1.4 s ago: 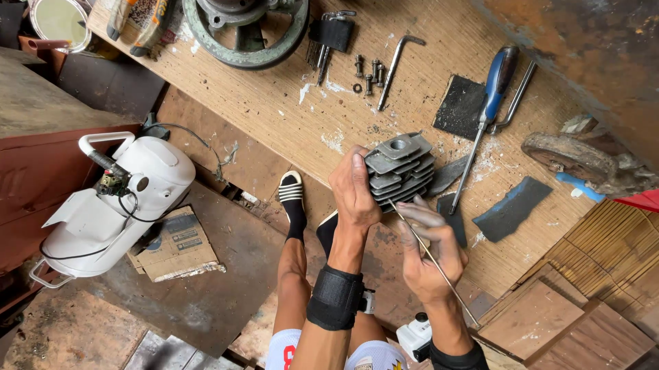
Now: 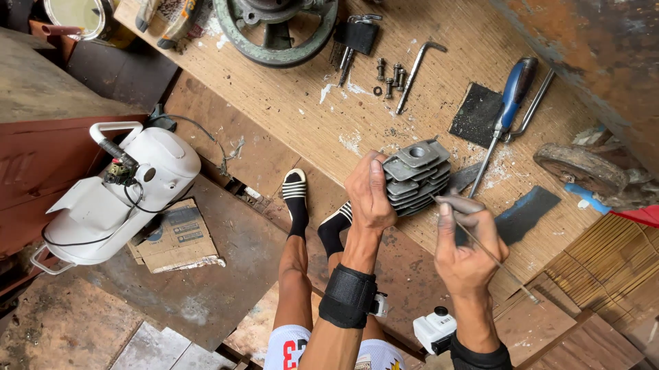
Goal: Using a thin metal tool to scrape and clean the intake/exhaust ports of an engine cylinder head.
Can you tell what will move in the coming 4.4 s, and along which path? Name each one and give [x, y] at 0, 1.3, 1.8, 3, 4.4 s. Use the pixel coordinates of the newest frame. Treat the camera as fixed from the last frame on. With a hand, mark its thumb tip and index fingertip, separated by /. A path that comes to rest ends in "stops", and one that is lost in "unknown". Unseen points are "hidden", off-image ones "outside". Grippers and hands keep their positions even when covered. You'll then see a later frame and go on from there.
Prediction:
thin metal scraping rod: [489, 253] [461, 264] [478, 256] [495, 237] [466, 253]
right hand: [444, 206]/[453, 217] [426, 215]/[433, 224] [443, 209]/[448, 221] [455, 195]/[463, 208] [421, 217]/[431, 221]

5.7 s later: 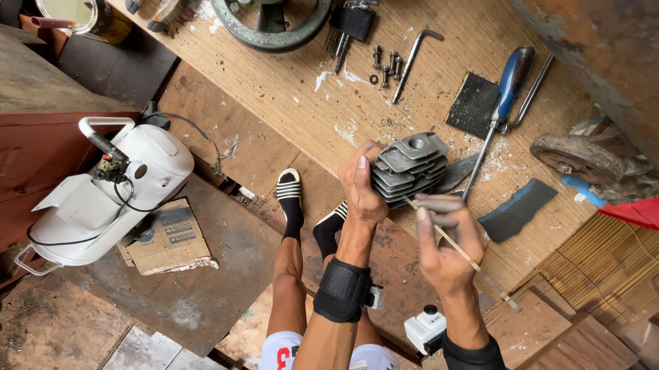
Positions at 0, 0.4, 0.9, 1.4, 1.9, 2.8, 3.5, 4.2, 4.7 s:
thin metal scraping rod: [461, 253] [474, 243] [482, 247] [473, 241] [476, 232] [477, 234] [477, 238] [473, 240] [459, 246]
left hand: [359, 159]/[386, 161] [371, 160]/[389, 160] [375, 156]/[392, 160] [377, 152]/[390, 159] [377, 151]/[390, 159] stops
right hand: [423, 209]/[432, 219] [422, 212]/[438, 213] [438, 200]/[450, 208] [440, 200]/[452, 209] [440, 195]/[451, 205] [435, 192]/[444, 203] [432, 192]/[443, 203] [429, 199]/[439, 207] [416, 206]/[428, 211]

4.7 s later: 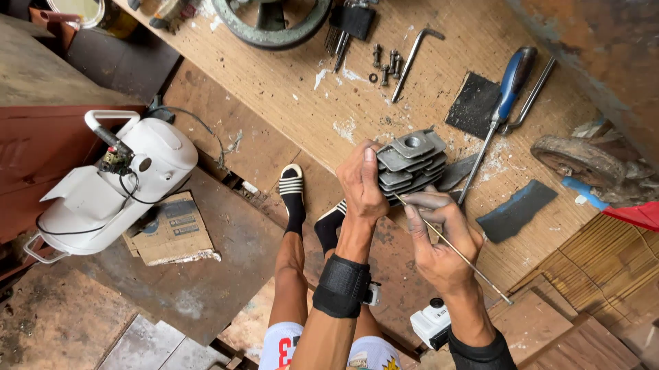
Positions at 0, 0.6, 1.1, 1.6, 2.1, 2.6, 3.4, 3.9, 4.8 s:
thin metal scraping rod: [452, 248] [461, 247] [459, 242] [457, 245] [495, 222] [487, 220] [489, 224] [490, 224] [492, 215]
right hand: [409, 208]/[421, 212] [417, 206]/[428, 212] [415, 202]/[426, 210] [413, 204]/[422, 213] [455, 181]/[463, 191] [445, 182]/[452, 190] [447, 182]/[456, 193] [451, 184]/[457, 194] [455, 174]/[462, 183]

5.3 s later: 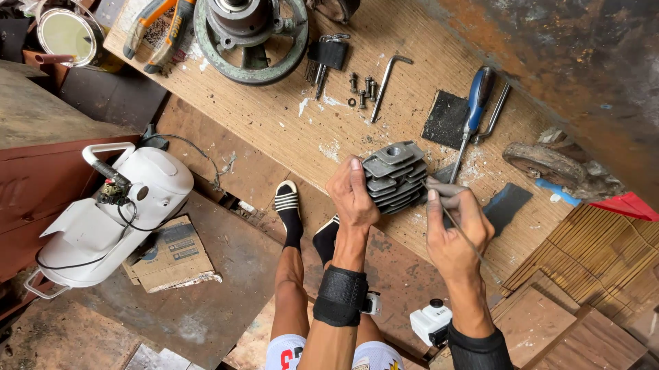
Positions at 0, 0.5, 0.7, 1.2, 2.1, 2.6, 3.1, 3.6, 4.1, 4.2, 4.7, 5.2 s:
thin metal scraping rod: [462, 232] [489, 224] [486, 219] [472, 232] [466, 239] [455, 235] [448, 246] [442, 243] [446, 239] [446, 237] [433, 245] [440, 239]
left hand: [353, 161]/[360, 178] [364, 156]/[364, 172] [413, 172]/[388, 150] [400, 160]/[383, 153] [398, 153]/[380, 148] [394, 152]/[375, 146] stops
right hand: [433, 192]/[439, 200] [454, 194]/[466, 195] [442, 194]/[449, 194] [438, 200]/[442, 202] [436, 202]/[445, 203] [430, 193]/[438, 196] [423, 203]/[428, 197] [422, 201]/[427, 199] [423, 196]/[427, 190] [423, 196]/[428, 195] [415, 201]/[419, 196] [412, 205]/[416, 196]

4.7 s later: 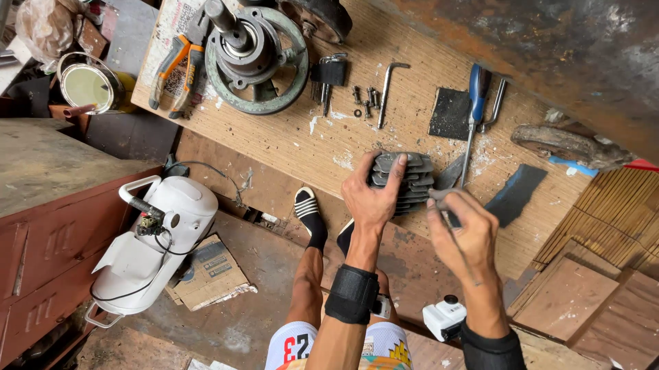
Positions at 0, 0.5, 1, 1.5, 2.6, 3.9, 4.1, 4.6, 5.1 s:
thin metal scraping rod: [454, 241] [461, 234] [457, 223] [469, 227] [479, 233] [468, 237] [460, 233] [464, 229] [474, 236]
right hand: [432, 202]/[436, 198] [430, 205]/[432, 197] [432, 206]/[435, 206] [426, 195]/[434, 195] [438, 196]/[450, 213] [429, 191]/[438, 210] [424, 196]/[432, 210] [428, 195]/[436, 211] [430, 195]/[446, 222]

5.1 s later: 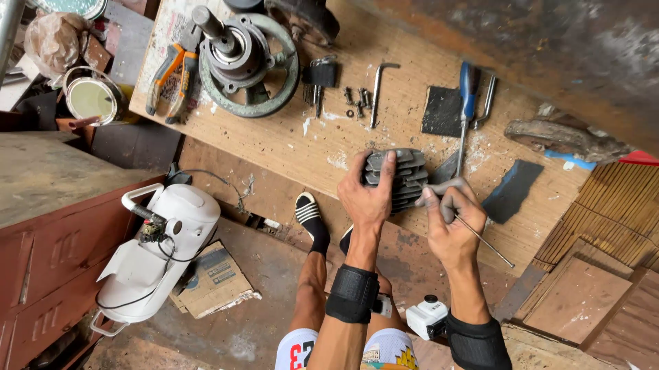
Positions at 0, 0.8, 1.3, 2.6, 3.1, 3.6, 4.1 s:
thin metal scraping rod: [473, 230] [465, 229] [471, 223] [472, 219] [472, 214] [483, 206] [482, 194]
left hand: [391, 155]/[374, 152] [393, 157]/[377, 155] [394, 154]/[377, 154] [380, 154]/[374, 152] [383, 152]/[375, 151] [381, 153]/[375, 151] [368, 155]/[371, 155]
right hand: [426, 190]/[444, 217] [420, 192]/[440, 219] [425, 190]/[445, 216] [427, 185]/[440, 200] [428, 182]/[448, 207] [435, 181]/[454, 204] [432, 174]/[445, 179]

